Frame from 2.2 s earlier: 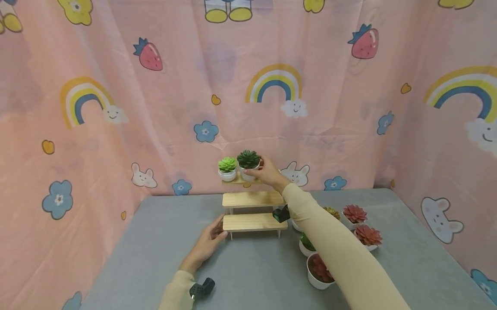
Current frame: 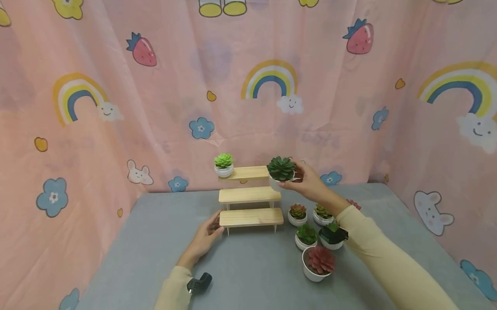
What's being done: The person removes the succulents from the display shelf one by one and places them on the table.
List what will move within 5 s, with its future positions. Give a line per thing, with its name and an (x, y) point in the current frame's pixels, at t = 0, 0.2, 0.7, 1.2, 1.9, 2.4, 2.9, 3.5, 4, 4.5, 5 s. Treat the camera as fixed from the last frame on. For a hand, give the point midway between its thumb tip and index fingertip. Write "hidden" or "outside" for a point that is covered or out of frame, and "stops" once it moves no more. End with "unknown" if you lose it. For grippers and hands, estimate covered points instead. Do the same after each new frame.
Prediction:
dark green succulent in white pot: (281, 173) (288, 176) (307, 193) (321, 211) (341, 232) (353, 246) (352, 256) (352, 260) stops
right hand: (288, 171) (295, 175) (314, 189) (329, 207) (353, 226) (361, 241) (360, 250) (360, 254) (362, 248) (354, 221) (319, 198)

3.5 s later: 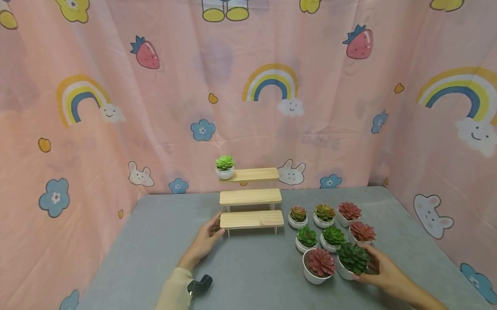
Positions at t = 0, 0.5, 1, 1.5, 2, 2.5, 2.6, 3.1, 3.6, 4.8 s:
light green succulent in white pot: (225, 167) (225, 167) (225, 167) (225, 167) (225, 167) (225, 167) (225, 167) (225, 166) (229, 169) (273, 177)
right hand: (360, 257) (362, 250) (354, 224) (319, 200) (281, 184) (250, 168) (246, 166) (234, 166) (234, 171) (277, 178)

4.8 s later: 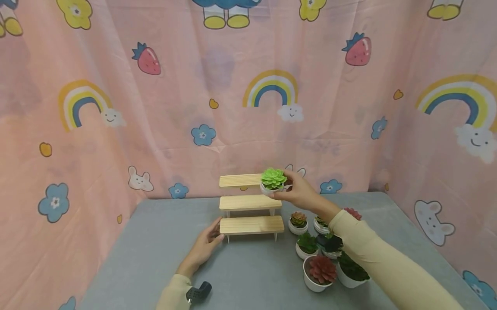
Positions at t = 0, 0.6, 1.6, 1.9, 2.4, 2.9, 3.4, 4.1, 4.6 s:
light green succulent in white pot: (273, 182) (295, 194) (347, 226) (364, 234) (383, 249) (390, 261) (390, 270) stops
right hand: (277, 183) (299, 195) (349, 222) (364, 231) (384, 246) (392, 256) (392, 265) (391, 262) (396, 250)

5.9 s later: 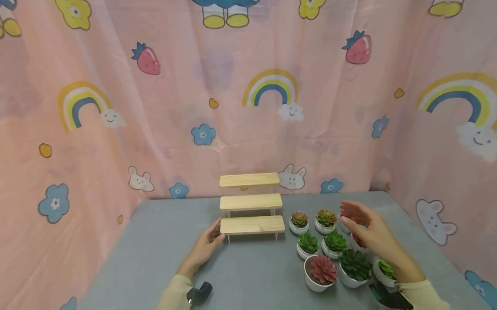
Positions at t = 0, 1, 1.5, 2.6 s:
right hand: (346, 209) (309, 195) (297, 200) (292, 204)

